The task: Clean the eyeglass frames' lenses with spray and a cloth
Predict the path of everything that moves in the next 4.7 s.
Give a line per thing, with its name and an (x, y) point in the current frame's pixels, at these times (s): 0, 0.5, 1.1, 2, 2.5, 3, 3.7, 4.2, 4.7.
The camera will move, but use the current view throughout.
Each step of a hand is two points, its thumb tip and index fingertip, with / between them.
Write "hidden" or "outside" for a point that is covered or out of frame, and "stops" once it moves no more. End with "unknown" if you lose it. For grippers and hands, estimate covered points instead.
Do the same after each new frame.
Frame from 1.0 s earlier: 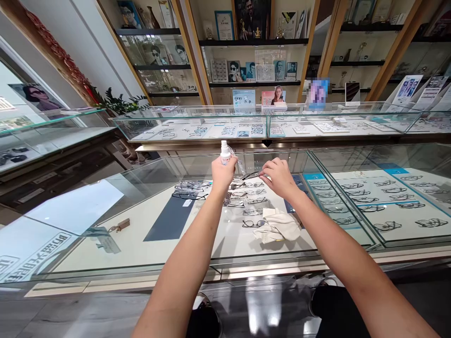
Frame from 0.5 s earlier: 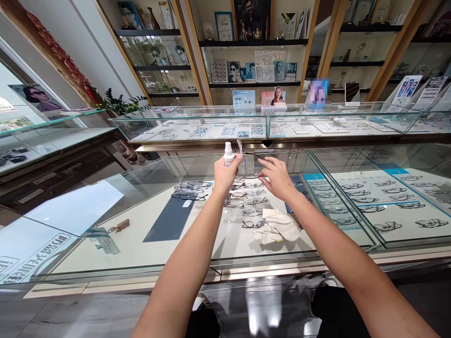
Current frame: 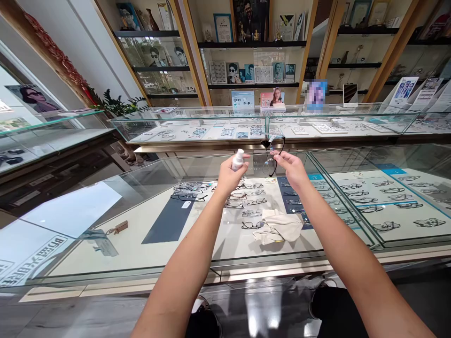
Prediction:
small white spray bottle: (237, 161) (260, 176) (264, 178) (265, 182) (265, 182) (265, 182) hidden hidden hidden
black-rimmed eyeglasses: (274, 155) (281, 153) (299, 149) (300, 147) (299, 148) (298, 149) (284, 159) (279, 158) (287, 152)
cream cleaning cloth: (278, 227) (278, 227) (278, 227) (286, 224) (279, 214) (283, 217) (258, 187) (258, 181) (271, 177)
left hand: (250, 164)/(249, 161) (267, 181)/(269, 174) (267, 182)/(264, 179) (295, 229)/(291, 226) (285, 198)/(284, 200) (289, 214)/(290, 216) (262, 162)/(251, 170) (261, 163)/(253, 173) (276, 187)/(275, 187)
right hand: (274, 156)/(274, 161) (282, 150)/(284, 153) (301, 143)/(302, 148) (303, 142)/(303, 147) (302, 143)/(301, 147) (300, 143)/(301, 147) (284, 163)/(281, 164) (277, 160)/(279, 165) (286, 152)/(284, 159)

